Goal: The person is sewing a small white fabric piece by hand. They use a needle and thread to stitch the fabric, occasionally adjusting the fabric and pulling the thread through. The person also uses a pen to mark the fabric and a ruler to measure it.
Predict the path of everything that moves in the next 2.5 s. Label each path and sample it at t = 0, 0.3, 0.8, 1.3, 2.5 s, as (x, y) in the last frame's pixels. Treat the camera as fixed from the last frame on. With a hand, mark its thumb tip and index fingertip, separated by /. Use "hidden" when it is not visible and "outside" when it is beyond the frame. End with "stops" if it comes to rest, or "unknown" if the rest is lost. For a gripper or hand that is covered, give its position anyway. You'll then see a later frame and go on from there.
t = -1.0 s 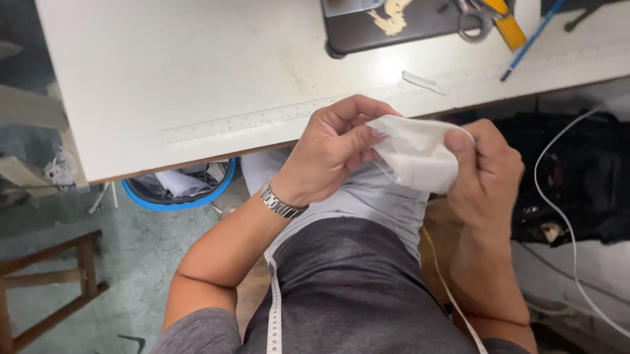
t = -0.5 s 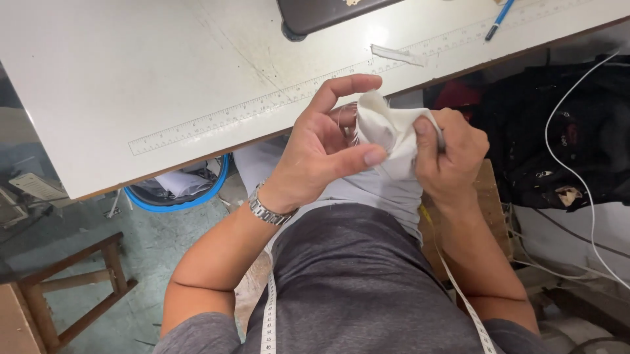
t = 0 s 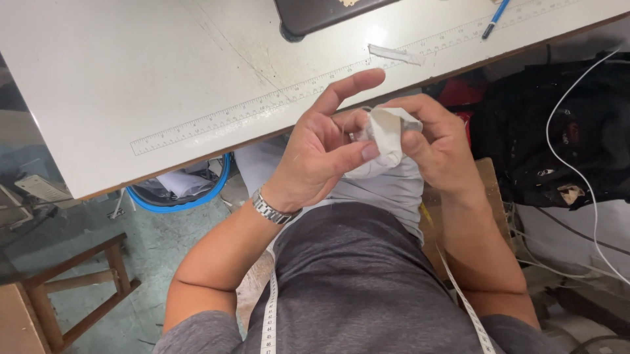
small white fabric piece: (387, 138) (377, 135) (375, 127) (379, 124) (365, 116)
left hand: (377, 148)/(378, 73) (376, 166)/(370, 73) (380, 147)/(363, 55) (401, 139)/(386, 57) (377, 97)/(371, 98)
right hand: (406, 136)/(383, 111) (392, 111)/(391, 117) (414, 107)/(430, 72) (415, 124)/(419, 126) (384, 79)/(388, 85)

